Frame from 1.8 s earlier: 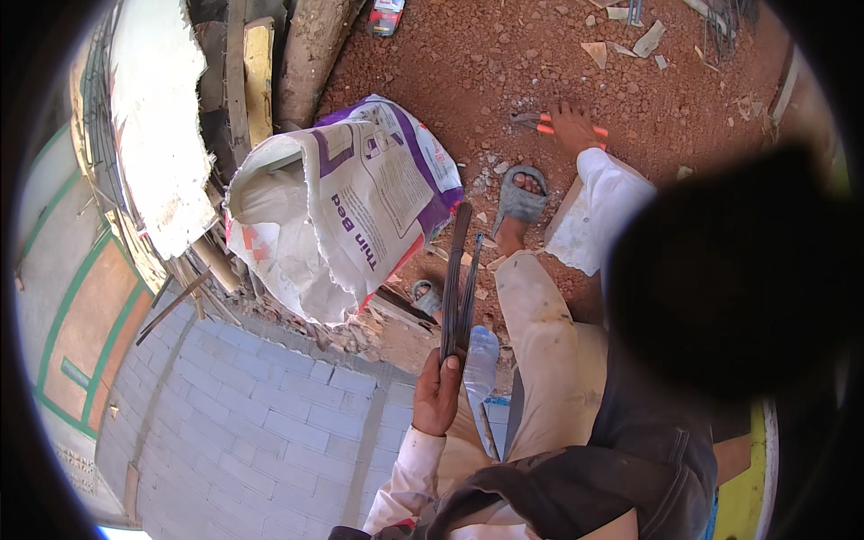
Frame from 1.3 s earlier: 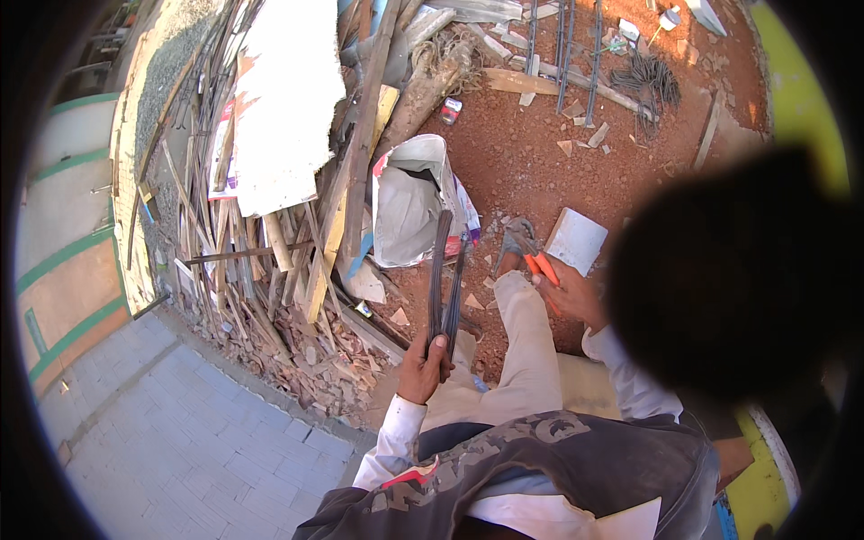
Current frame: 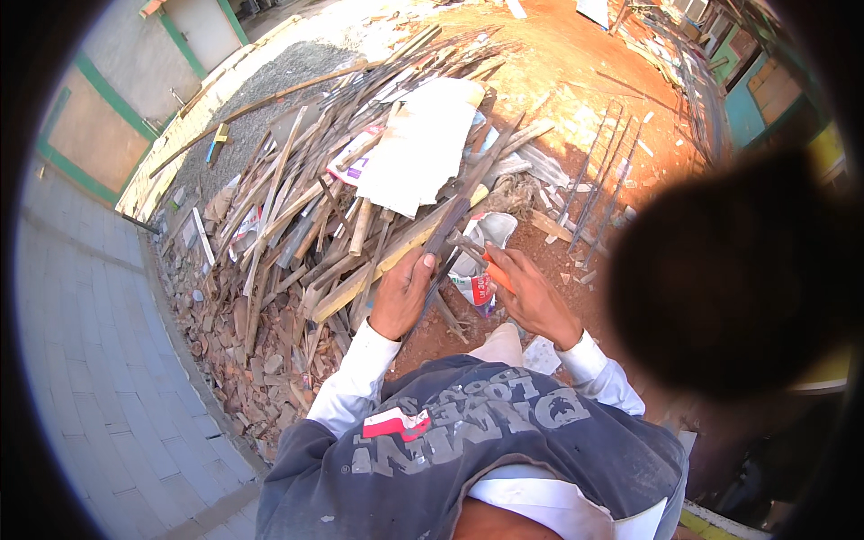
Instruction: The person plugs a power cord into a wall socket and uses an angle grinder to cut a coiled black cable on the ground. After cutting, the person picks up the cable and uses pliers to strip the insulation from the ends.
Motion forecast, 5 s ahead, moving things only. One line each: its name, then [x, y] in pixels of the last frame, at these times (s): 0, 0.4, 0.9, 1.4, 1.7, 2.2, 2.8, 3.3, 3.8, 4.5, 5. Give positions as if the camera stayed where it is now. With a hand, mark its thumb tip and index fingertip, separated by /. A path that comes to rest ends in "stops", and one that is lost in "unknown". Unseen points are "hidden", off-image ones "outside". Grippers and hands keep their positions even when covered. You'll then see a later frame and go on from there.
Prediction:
orange-handled pliers: [486, 265] [478, 268] [459, 277] [449, 298] [440, 289] [435, 293] [438, 290] [441, 284] [456, 274] [413, 298] [389, 301]
curved bundle of black wire: [429, 263] [418, 264] [400, 274] [389, 285] [386, 303] [384, 308] [382, 303] [383, 303] [389, 311] [330, 309] [335, 340]
left hand: [428, 257]/[428, 272] [420, 261]/[418, 275] [397, 274]/[398, 293] [386, 282]/[389, 297] [376, 285]/[385, 303] [377, 289]/[384, 307] [378, 293]/[381, 309] [378, 294]/[384, 312] [382, 299]/[389, 319] [318, 298]/[332, 315] [315, 312]/[335, 334]
right hand: [499, 288]/[493, 245] [488, 296]/[481, 257] [474, 298]/[460, 264] [451, 319]/[446, 289] [456, 304]/[441, 267] [449, 308]/[433, 270] [461, 304]/[440, 267] [442, 304]/[442, 280] [477, 272]/[465, 255] [409, 312]/[410, 297] [389, 319]/[381, 285]

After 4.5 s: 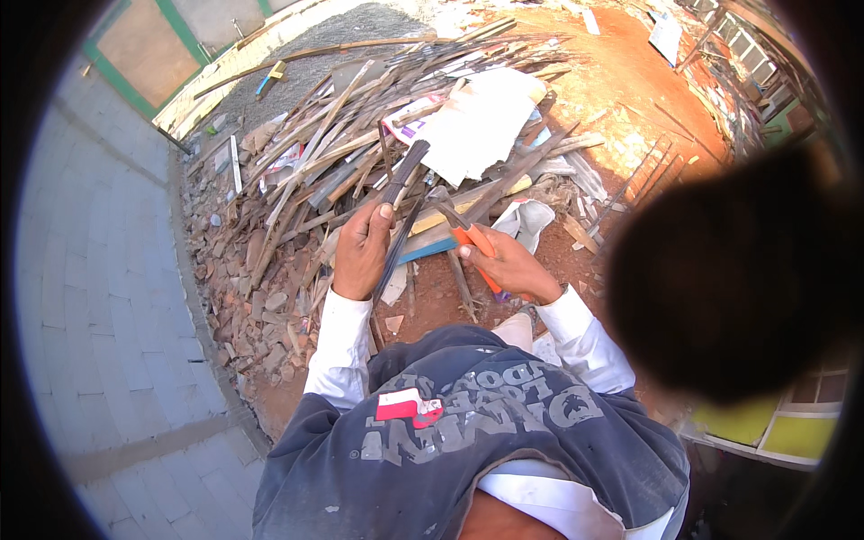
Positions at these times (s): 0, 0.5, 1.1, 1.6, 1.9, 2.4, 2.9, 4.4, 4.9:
orange-handled pliers: [468, 239] [448, 233] [478, 203] [489, 236] [504, 135] [548, 231] [472, 208] [479, 218] [498, 249]
curved bundle of black wire: [391, 223] [387, 254] [412, 273] [405, 238] [420, 255] [364, 282] [326, 322] [433, 274] [435, 265]
left hand: [385, 207]/[389, 231] [378, 219]/[387, 250] [400, 266]/[400, 294] [403, 239]/[399, 257] [407, 257]/[397, 267] [339, 249]/[351, 272] [229, 209]/[252, 223] [428, 268]/[439, 267] [434, 282]/[434, 276]
right hand: [464, 250]/[464, 240] [445, 249]/[442, 217] [485, 201]/[472, 182] [509, 247]/[501, 231] [499, 152]/[500, 142] [538, 223]/[531, 226] [463, 217]/[453, 211] [482, 239]/[486, 228] [521, 249]/[511, 230]

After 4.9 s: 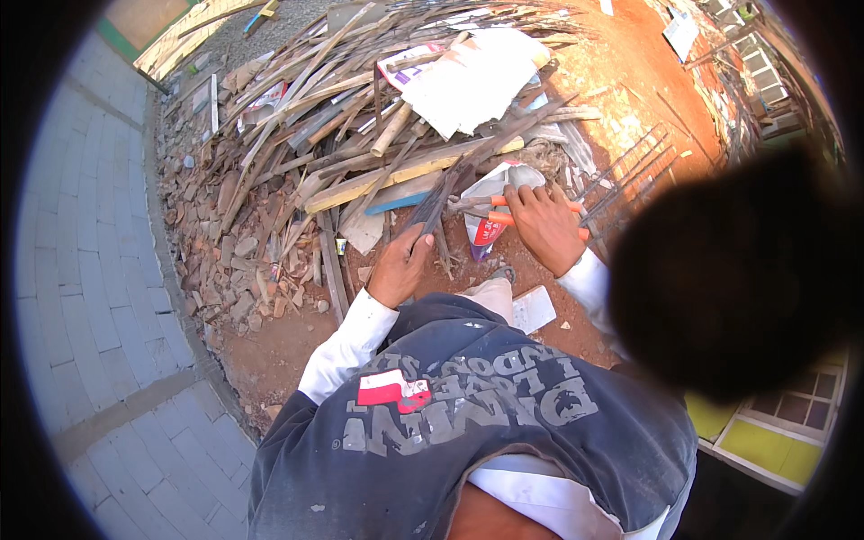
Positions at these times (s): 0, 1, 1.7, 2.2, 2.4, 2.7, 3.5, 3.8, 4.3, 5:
orange-handled pliers: [499, 211] [497, 225] [542, 231] [646, 239] [671, 254] [682, 265] [718, 270] [723, 283] [731, 319] [746, 340]
curved bundle of black wire: [429, 220] [453, 236] [512, 214] [624, 201] [651, 211] [680, 221] [727, 246] [734, 259] [743, 299] [756, 323]
left hand: [428, 238]/[426, 231] [440, 255]/[441, 255] [506, 232]/[504, 229] [622, 216]/[616, 209] [651, 228]/[647, 220] [677, 233]/[673, 229] [726, 243]/[721, 246] [733, 257]/[728, 258] [742, 300]/[739, 298] [757, 321]/[752, 321]
right hand: [524, 213]/[516, 193] [516, 228]/[508, 215] [551, 248]/[553, 238] [647, 251]/[654, 244] [676, 265]/[679, 259] [685, 274]/[687, 269] [717, 270]/[714, 275] [720, 287]/[723, 292] [728, 325]/[731, 327] [744, 344]/[746, 344]

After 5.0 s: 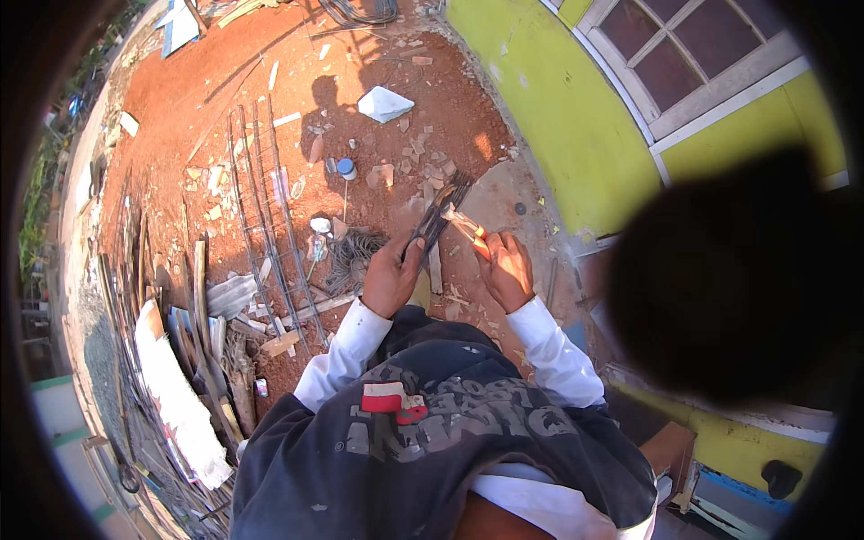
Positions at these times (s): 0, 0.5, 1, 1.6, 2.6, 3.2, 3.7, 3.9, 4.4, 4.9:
orange-handled pliers: [475, 236] [471, 107] [476, 43] [496, 7] outside outside outside outside outside outside
curved bundle of black wire: [429, 227] [435, 95] [413, 43] [475, 11] outside outside outside stops
left hand: [417, 243]/[418, 240] [423, 106]/[422, 108] [431, 47]/[427, 46] [469, 11]/[467, 12] outside outside outside outside outside outside
right hand: [481, 250]/[485, 240] [467, 114]/[472, 112] [487, 48]/[483, 41] [505, 7]/[498, 4] outside outside outside outside outside outside

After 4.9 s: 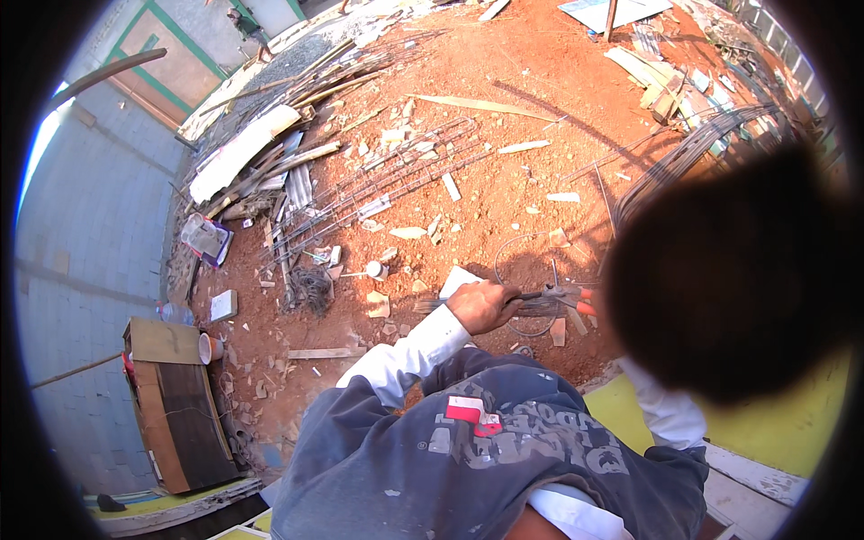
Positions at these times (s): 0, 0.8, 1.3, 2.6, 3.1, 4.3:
orange-handled pliers: [583, 300] [573, 285] [608, 270] [560, 307] [586, 285] [677, 289]
curved bundle of black wire: [527, 304] [502, 324] [537, 341] [552, 310] [576, 268] [599, 332]
left hand: [519, 307]/[516, 295] [512, 246]/[520, 257] [554, 269]/[561, 280] [567, 205]/[575, 217] [583, 181]/[589, 195] [628, 275]/[625, 294]
right hand: [598, 307]/[600, 302] [567, 288]/[563, 282] [583, 263]/[591, 255] [547, 315]/[547, 298] [563, 281]/[569, 287] [664, 277]/[659, 270]

